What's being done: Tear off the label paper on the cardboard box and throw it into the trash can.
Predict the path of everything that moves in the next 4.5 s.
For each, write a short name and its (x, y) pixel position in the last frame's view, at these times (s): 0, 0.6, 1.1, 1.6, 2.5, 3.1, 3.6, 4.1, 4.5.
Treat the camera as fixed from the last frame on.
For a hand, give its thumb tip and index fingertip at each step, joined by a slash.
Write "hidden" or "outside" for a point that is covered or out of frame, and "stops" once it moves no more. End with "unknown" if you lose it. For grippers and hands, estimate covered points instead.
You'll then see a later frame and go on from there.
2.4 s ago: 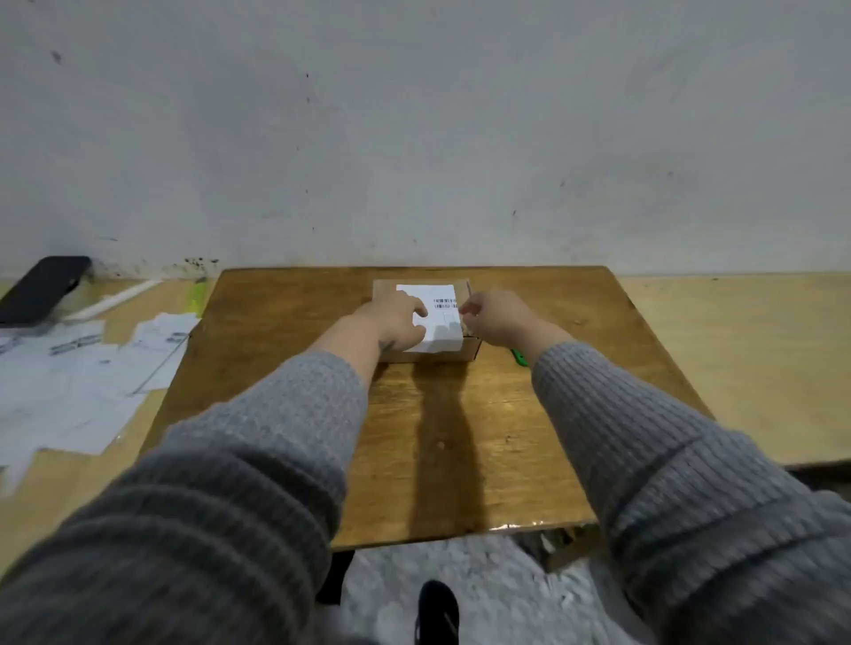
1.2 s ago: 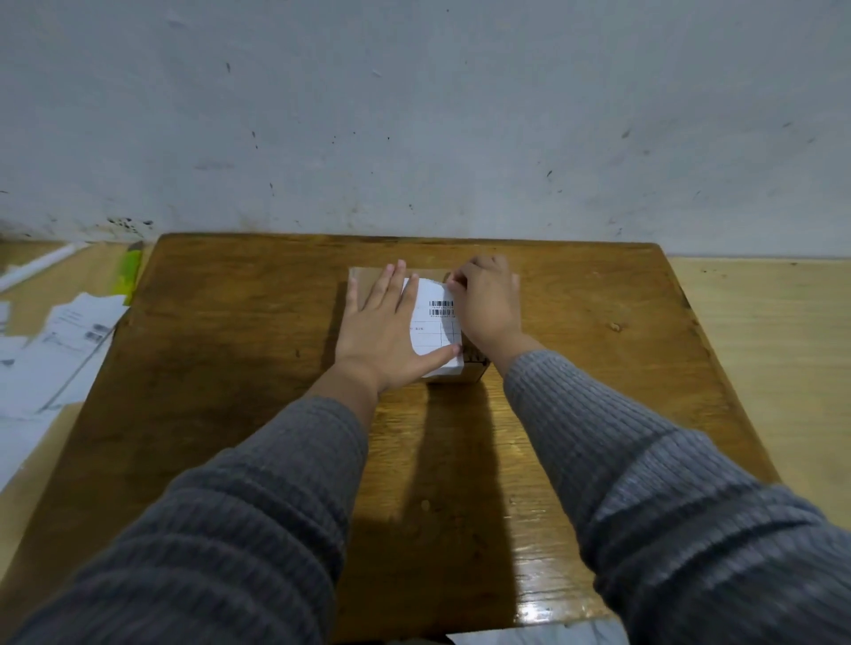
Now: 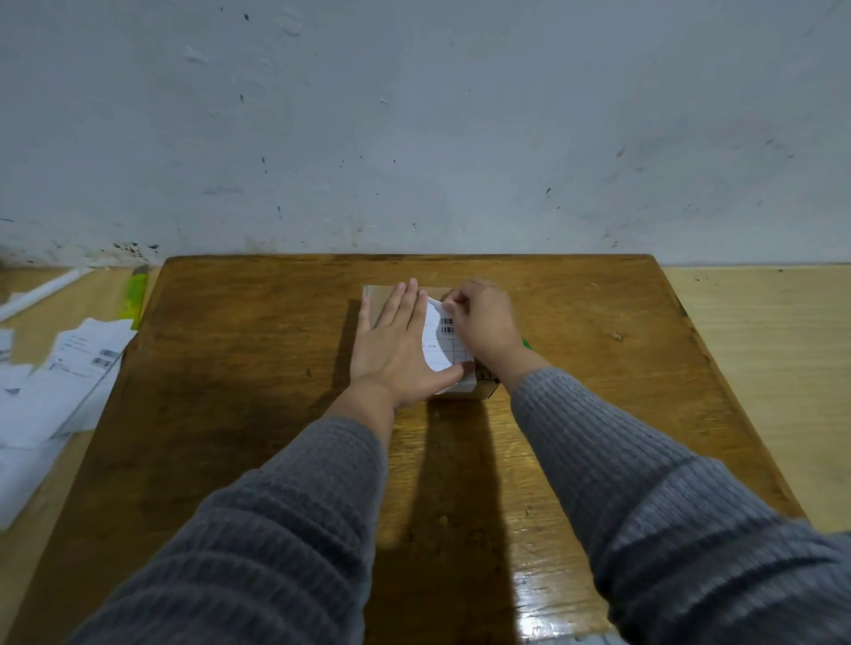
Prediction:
white shipping label: (443, 340) (432, 333) (426, 333) (427, 336) (427, 338) (429, 341) (422, 337) (426, 343) (429, 342)
left hand: (469, 360)/(420, 284) (442, 384)/(395, 292) (426, 375)/(385, 286) (426, 377)/(385, 284) (427, 374)/(389, 286) (419, 370)/(394, 297) stops
right hand: (450, 300)/(448, 305) (448, 289)/(440, 283) (433, 277)/(424, 283) (435, 285)/(428, 283) (431, 289)/(433, 292) (435, 292)/(445, 293) (425, 311)/(429, 288) (418, 299)/(416, 289) (427, 300)/(423, 296)

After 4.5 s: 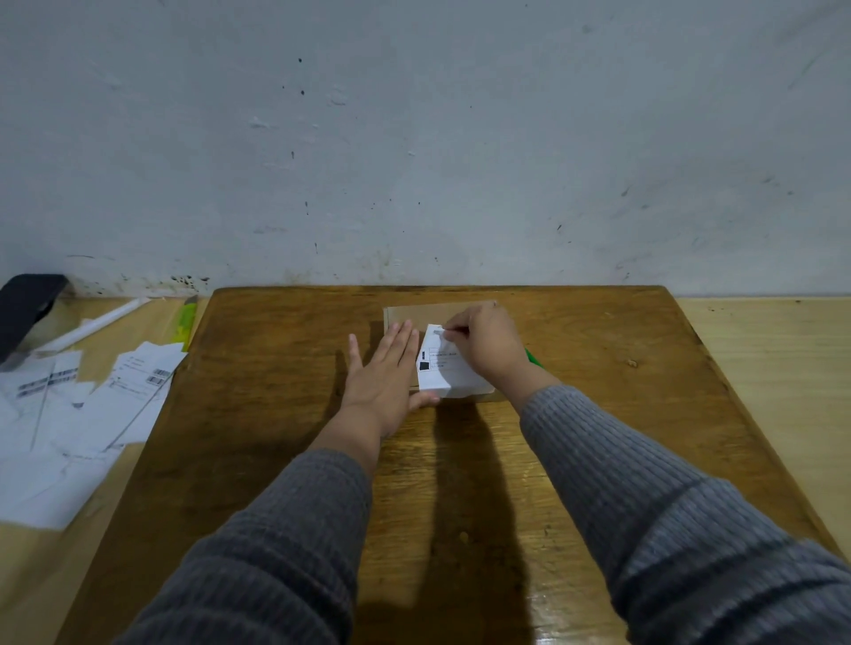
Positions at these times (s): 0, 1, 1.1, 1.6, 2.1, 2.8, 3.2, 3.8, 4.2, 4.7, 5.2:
white shipping label: (449, 364) (451, 374) (451, 375) (457, 375) (447, 371) (448, 379) (453, 390) (460, 425) (487, 423) (635, 476) outside
left hand: (439, 388)/(415, 323) (439, 389)/(417, 324) (438, 387)/(416, 323) (434, 380)/(427, 323) (415, 388)/(423, 332) (407, 380)/(422, 332) (408, 382)/(421, 334) (388, 395)/(422, 335) (481, 393)/(481, 381) (651, 443)/(647, 439) outside
right hand: (448, 324)/(444, 321) (448, 350)/(443, 339) (450, 348)/(447, 343) (456, 350)/(455, 349) (458, 354)/(447, 332) (459, 361)/(459, 356) (459, 373)/(462, 372) (467, 401)/(469, 414) (495, 379)/(489, 394) (652, 450)/(652, 449) outside

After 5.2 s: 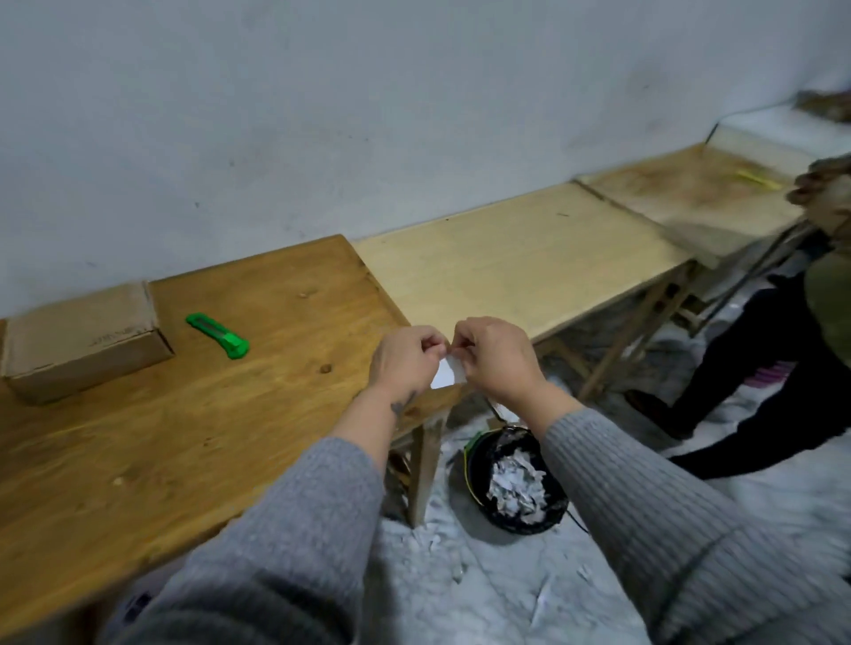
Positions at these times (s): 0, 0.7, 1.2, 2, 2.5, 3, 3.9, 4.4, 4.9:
white shipping label: (447, 372) (543, 341) (551, 323) (574, 366) (579, 413) (568, 408) (545, 445) hidden hidden
left hand: (441, 345)/(448, 351) (499, 320)/(504, 323) (544, 312)/(546, 306) (562, 355)/(571, 362) (559, 399)/(574, 402) (553, 400)/(561, 403) (518, 440)/(519, 437) (520, 470)/(526, 473) (557, 418)/(566, 423)
right hand: (462, 351)/(466, 356) (563, 326)/(561, 331) (559, 304)/(560, 305) (580, 355)/(587, 357) (577, 403)/(567, 392) (573, 399)/(585, 398) (564, 444)/(552, 441) (546, 465)/(538, 469) (576, 417)/(568, 423)

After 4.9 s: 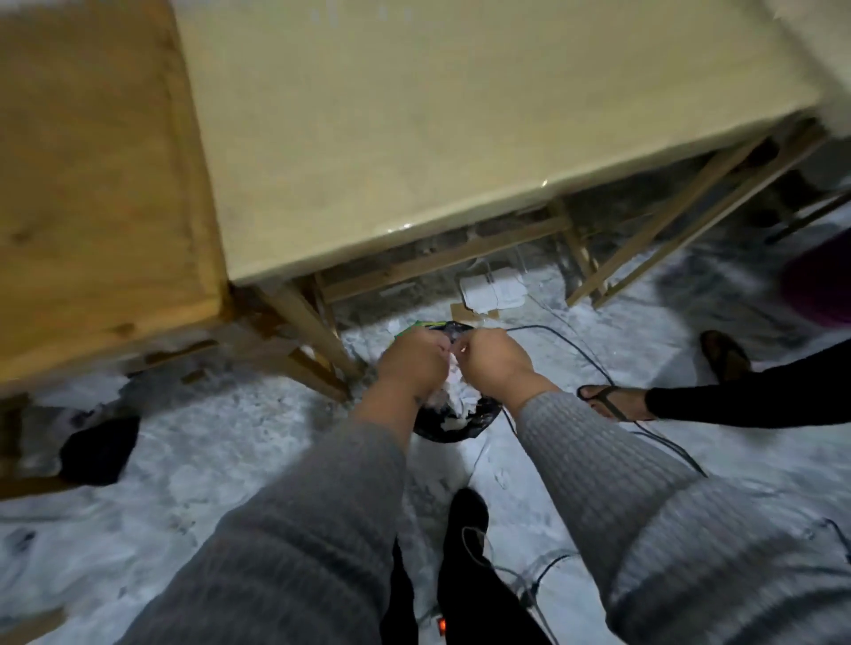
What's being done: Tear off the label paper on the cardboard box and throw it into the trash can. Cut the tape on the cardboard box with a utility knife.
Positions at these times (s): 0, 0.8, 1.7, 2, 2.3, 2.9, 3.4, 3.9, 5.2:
left hand: (435, 352)/(451, 360) outside outside outside outside outside outside outside outside
right hand: (468, 354)/(457, 359) outside outside outside outside outside outside outside outside

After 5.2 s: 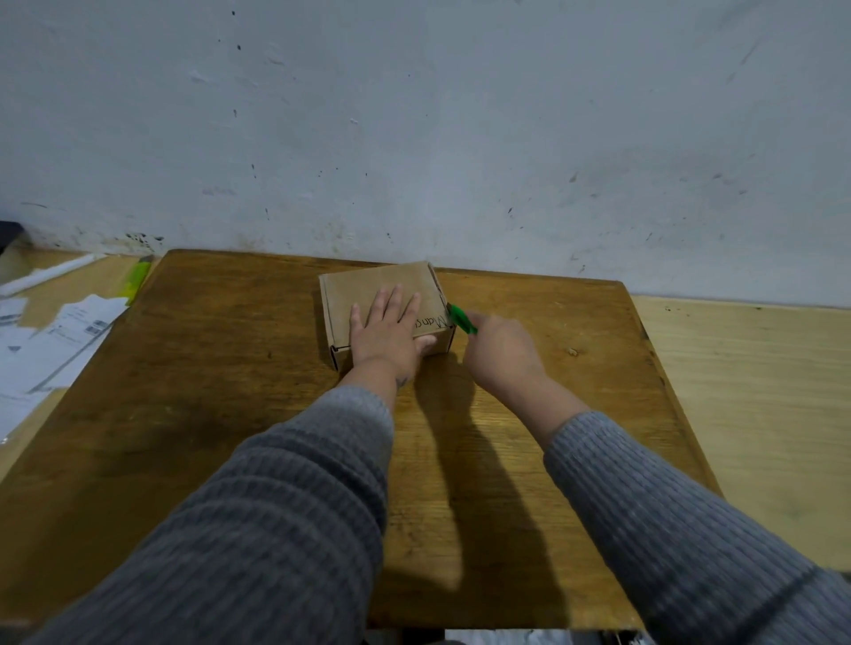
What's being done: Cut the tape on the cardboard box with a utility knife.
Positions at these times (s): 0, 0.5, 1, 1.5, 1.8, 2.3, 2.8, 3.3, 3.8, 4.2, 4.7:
small cardboard box: (386, 314) (387, 312) (388, 312) (384, 309) (380, 310) (367, 331) (365, 344) (367, 345) (369, 346) (373, 347) (382, 347)
green utility knife: (465, 322) (493, 331) (500, 306) (398, 250) (420, 259) (423, 310) (404, 300) (354, 283) (379, 284) (432, 288) (445, 293)
left hand: (431, 331)/(415, 288) (430, 331)/(415, 289) (430, 331)/(418, 288) (416, 335)/(414, 295) (392, 335)/(385, 288) (344, 320)/(307, 293) (343, 325)/(315, 293) (348, 328)/(315, 294) (351, 328)/(316, 295) (356, 328)/(321, 296) (433, 337)/(353, 296)
right hand: (474, 336)/(462, 308) (495, 334)/(493, 311) (504, 317)/(509, 287) (407, 259)/(402, 249) (428, 265)/(425, 255) (428, 318)/(425, 294) (411, 303)/(399, 279) (366, 278)/(346, 265) (397, 280)/(376, 264) (450, 286)/(430, 269) (461, 292)/(441, 273)

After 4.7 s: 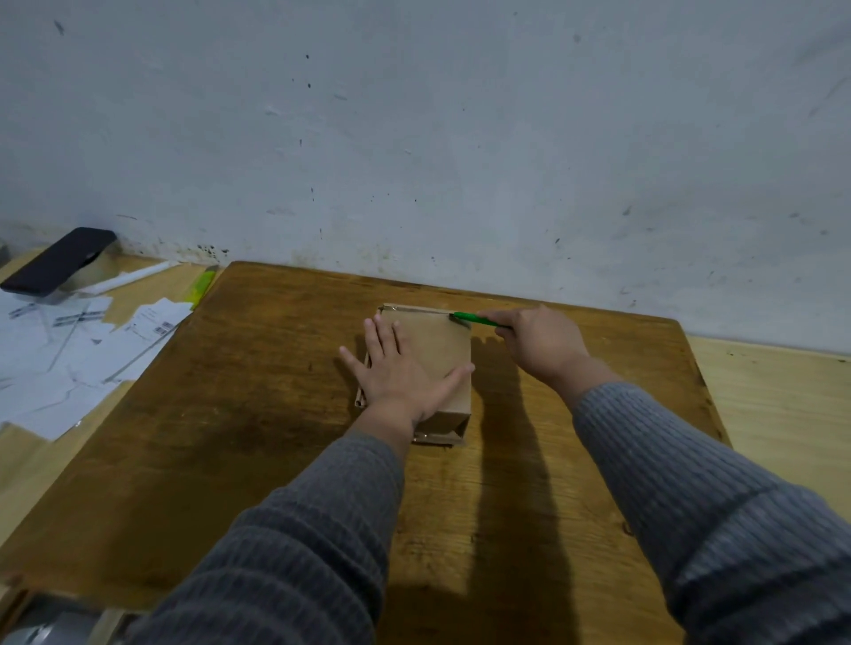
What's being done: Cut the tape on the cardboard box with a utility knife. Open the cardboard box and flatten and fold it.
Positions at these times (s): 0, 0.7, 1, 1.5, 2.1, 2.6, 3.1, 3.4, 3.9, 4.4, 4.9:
small cardboard box: (418, 370) (420, 367) (420, 367) (421, 365) (396, 357) (371, 351) (370, 358) (367, 357) (370, 356) stops
green utility knife: (484, 321) (537, 320) (530, 344) (536, 375) (536, 386) stops
left hand: (469, 364)/(394, 317) (475, 366)/(395, 318) (474, 364)/(395, 316) (473, 363)/(395, 317) (399, 340)/(388, 302) (365, 362)/(353, 310) (345, 370)/(333, 320) (341, 374)/(324, 319) (350, 376)/(324, 312) (350, 378)/(320, 308) (355, 383)/(322, 311)
right hand: (500, 321)/(481, 300) (544, 328)/(536, 301) (527, 355)/(533, 324) (550, 379)/(554, 366) (428, 351)/(451, 324) (382, 376)/(393, 346) (353, 399)/(384, 353) (352, 388)/(370, 353) (364, 385)/(372, 351) (364, 377)/(361, 339) (380, 376)/(369, 331)

